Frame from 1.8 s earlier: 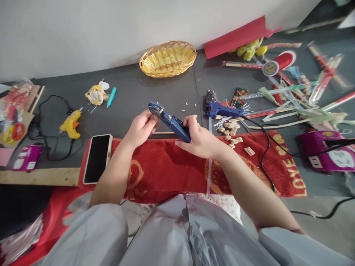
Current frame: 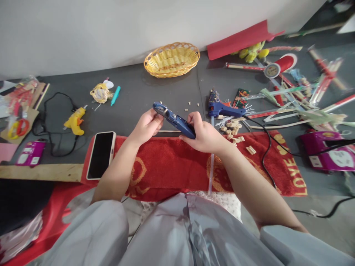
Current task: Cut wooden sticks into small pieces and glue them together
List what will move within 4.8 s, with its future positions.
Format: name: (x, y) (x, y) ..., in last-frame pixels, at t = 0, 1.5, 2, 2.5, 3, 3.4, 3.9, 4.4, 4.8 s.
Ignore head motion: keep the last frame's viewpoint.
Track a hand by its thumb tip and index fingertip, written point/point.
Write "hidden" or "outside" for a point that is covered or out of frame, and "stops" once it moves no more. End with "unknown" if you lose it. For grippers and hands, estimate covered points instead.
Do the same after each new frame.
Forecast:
left hand: (167, 114)/(161, 119) (167, 114)/(165, 119) (164, 113)/(168, 113) (164, 113)/(170, 110) (165, 114)/(169, 113) (165, 115)/(169, 116) (166, 114)/(167, 119) (166, 115)/(169, 118) (167, 114)/(165, 120)
right hand: (181, 138)/(188, 124) (185, 140)/(185, 122) (185, 139)/(183, 120) (185, 138)/(184, 120) (186, 140)/(185, 121) (186, 139)/(186, 121) (188, 141)/(185, 122) stops

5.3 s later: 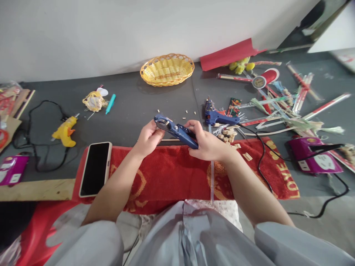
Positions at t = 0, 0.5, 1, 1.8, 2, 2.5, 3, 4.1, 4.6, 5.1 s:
right hand: (191, 151)/(185, 130) (189, 149)/(183, 126) (187, 147)/(182, 125) (187, 147)/(183, 125) (187, 147)/(183, 126) (186, 152)/(181, 131) (186, 152)/(180, 131) (186, 147)/(184, 123) (187, 148)/(184, 126) (183, 147)/(183, 128)

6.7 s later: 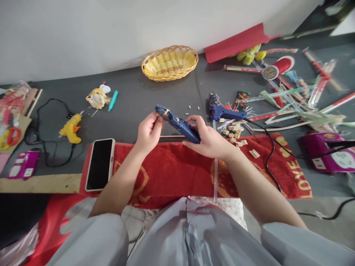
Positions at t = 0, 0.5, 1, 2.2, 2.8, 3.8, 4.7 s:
short wooden stick: (166, 112) (166, 113) (166, 113) (167, 117) (166, 123) (166, 126) (168, 117)
left hand: (162, 118)/(165, 122) (161, 118)/(166, 122) (161, 118)/(165, 124) (167, 120)/(162, 130) (168, 122)/(162, 131) (168, 129)/(159, 135) (166, 121)/(166, 131)
right hand: (184, 143)/(185, 124) (183, 144)/(186, 125) (184, 142)/(186, 126) (183, 144)/(186, 125) (185, 144)/(185, 131) (184, 146)/(184, 129) (184, 146)/(183, 126)

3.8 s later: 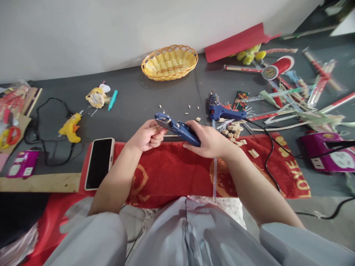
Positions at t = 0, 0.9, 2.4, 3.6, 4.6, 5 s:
short wooden stick: (165, 126) (167, 117) (168, 115) (168, 118) stops
left hand: (167, 129)/(159, 135) (166, 120)/(165, 130) (165, 120)/(167, 127) (168, 121)/(164, 131) (168, 124)/(162, 133) (168, 121)/(165, 131)

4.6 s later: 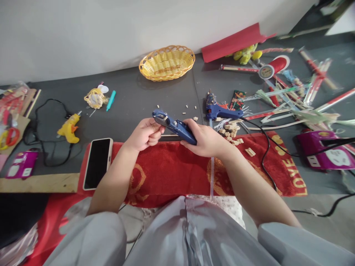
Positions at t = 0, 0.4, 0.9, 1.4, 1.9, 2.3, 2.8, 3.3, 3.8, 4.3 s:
left hand: (165, 124)/(159, 132) (164, 121)/(162, 130) (162, 121)/(164, 128) (163, 122)/(165, 130) (163, 121)/(166, 129) (164, 121)/(165, 130) (164, 121)/(166, 130) (164, 121)/(165, 129) (164, 121)/(164, 131) (164, 120)/(163, 131)

